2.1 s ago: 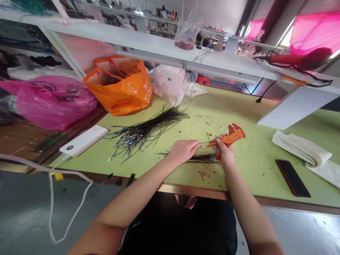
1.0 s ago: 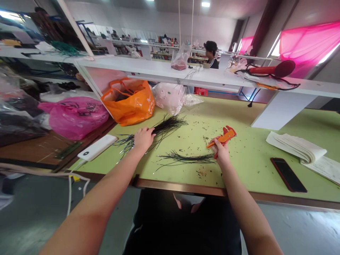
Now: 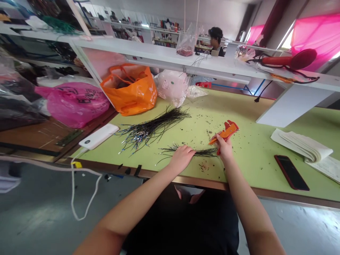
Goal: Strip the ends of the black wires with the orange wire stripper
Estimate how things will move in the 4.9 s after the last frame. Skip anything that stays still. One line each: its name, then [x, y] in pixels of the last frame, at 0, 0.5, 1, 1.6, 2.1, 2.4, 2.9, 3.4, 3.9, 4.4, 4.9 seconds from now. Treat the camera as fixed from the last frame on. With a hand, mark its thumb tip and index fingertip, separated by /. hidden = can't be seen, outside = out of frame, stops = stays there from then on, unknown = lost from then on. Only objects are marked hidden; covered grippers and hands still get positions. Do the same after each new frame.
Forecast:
orange wire stripper: [227, 132] [230, 131] [236, 132] [220, 134] [221, 135] [213, 136] [206, 141] stops
single black wire: hidden hidden [190, 143] [188, 146] [200, 143] [197, 142] [190, 136] stops
left hand: [192, 154]/[195, 153] [193, 153]/[193, 154] [185, 145]/[188, 146] [183, 148]/[187, 148] [205, 144]/[206, 143] [201, 143]/[203, 143] [193, 134]/[193, 136] stops
right hand: [216, 135]/[219, 135] [220, 133]/[221, 134] [226, 133]/[228, 134] [210, 140]/[212, 138] [210, 139]/[210, 139] [204, 141]/[205, 142] [208, 145]/[201, 151] [209, 144]/[202, 151] [206, 145]/[201, 153] stops

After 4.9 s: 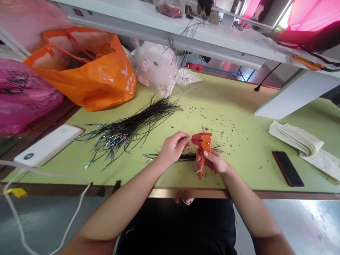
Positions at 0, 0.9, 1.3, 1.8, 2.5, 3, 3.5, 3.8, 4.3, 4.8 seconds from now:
orange wire stripper: [205, 147] [203, 146] [204, 145] [214, 139] [201, 142] [202, 142] stops
single black wire: [186, 140] [186, 140] [185, 139] [180, 136] [189, 145] [191, 146] [192, 147] stops
left hand: [189, 138]/[188, 142] [188, 138]/[188, 141] [188, 137]/[186, 141] [183, 135]/[183, 136] [194, 143]/[194, 143] [196, 145]/[196, 146] [198, 147]/[198, 147] stops
right hand: [204, 152]/[200, 160] [202, 151]/[199, 160] [200, 151]/[199, 159] [213, 146]/[204, 146] [204, 146]/[191, 147] [206, 146]/[193, 148] [208, 146]/[195, 152] [207, 146]/[196, 156] [206, 146]/[196, 159] [206, 145]/[200, 155]

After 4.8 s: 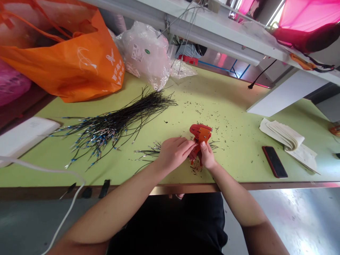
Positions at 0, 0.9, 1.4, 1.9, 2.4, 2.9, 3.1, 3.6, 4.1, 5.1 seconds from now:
orange wire stripper: [201, 137] [209, 136] [228, 129] [227, 129] [227, 129] [228, 129] [230, 129] [232, 129] [215, 131] [218, 130]
single black wire: [189, 145] [190, 143] [188, 134] [139, 115] hidden hidden hidden hidden hidden hidden
single black wire: hidden hidden hidden hidden hidden hidden [183, 153] [187, 143] [184, 140] [140, 113]
left hand: [194, 143]/[194, 145] [196, 144]/[196, 143] [185, 136]/[186, 136] [146, 114]/[145, 110] [188, 154]/[189, 152] [188, 152]/[190, 152] [189, 152]/[191, 151] [187, 145]/[185, 147] [183, 142]/[180, 145] [145, 111]/[146, 115]
right hand: [202, 141]/[196, 151] [199, 141]/[197, 142] [219, 130]/[218, 131] [217, 130]/[216, 131] [217, 130]/[216, 131] [219, 130]/[217, 132] [221, 129]/[219, 132] [222, 130]/[221, 131] [207, 139]/[205, 136] [210, 136]/[208, 134]

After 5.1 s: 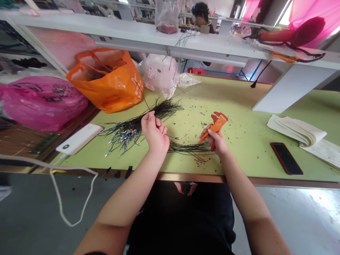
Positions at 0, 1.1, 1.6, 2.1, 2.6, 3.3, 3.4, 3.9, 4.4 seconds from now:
orange wire stripper: [216, 125] [208, 131] [210, 130] [210, 129] [203, 132] [200, 135] stops
single black wire: [151, 113] [179, 136] [181, 140] [192, 134] [183, 126] [184, 129] stops
left hand: [153, 110]/[155, 115] [176, 138]/[178, 138] [179, 142]/[181, 142] [196, 135]/[197, 137] [184, 125]/[187, 127] [185, 128]/[187, 130] stops
right hand: [208, 130]/[207, 130] [201, 137]/[200, 135] [201, 136]/[200, 136] [202, 134]/[200, 136] [202, 136]/[196, 141] [200, 139]/[195, 145] [200, 139]/[195, 145] [198, 139]/[196, 147] [197, 137]/[198, 147]

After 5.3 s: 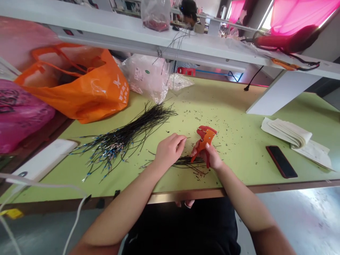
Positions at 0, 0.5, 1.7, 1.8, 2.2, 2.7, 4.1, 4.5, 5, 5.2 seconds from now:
single black wire: [182, 139] [187, 144] [191, 147] stops
left hand: [184, 139]/[185, 141] [190, 144]/[190, 145] [192, 148]/[193, 152] [192, 148]/[193, 152] [191, 146]/[190, 151] [189, 146]/[189, 151] [192, 149]/[192, 153] stops
right hand: [206, 144]/[197, 148] [201, 144]/[192, 153] [206, 145]/[195, 151] [206, 145]/[196, 151] [207, 145]/[196, 149] [205, 147]/[195, 150] [205, 145]/[197, 154] stops

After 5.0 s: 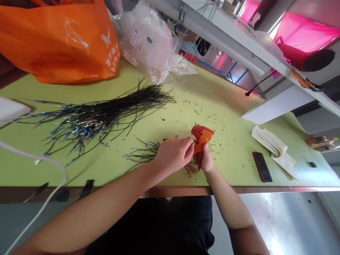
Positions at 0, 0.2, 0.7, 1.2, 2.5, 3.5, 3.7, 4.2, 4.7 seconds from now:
orange wire stripper: [201, 140] [201, 141] [201, 140] [206, 139] [202, 141] [210, 142] [212, 142] stops
single black wire: [189, 142] [189, 142] [190, 142] [191, 143] [189, 142] [167, 115] [140, 85] [146, 84] hidden
left hand: [191, 143]/[190, 147] [191, 144]/[190, 148] [192, 144]/[189, 149] [192, 145]/[191, 148] [192, 144]/[187, 153] [174, 115]/[170, 120] [151, 81]/[148, 87] [153, 82]/[149, 76] [195, 157]/[189, 152]
right hand: [206, 143]/[192, 153] [206, 142]/[192, 153] [204, 143]/[194, 155] [212, 141]/[196, 150] [208, 146]/[187, 148] [217, 144]/[195, 144] [220, 144]/[196, 145] [221, 141]/[200, 140] [217, 146]/[196, 143]

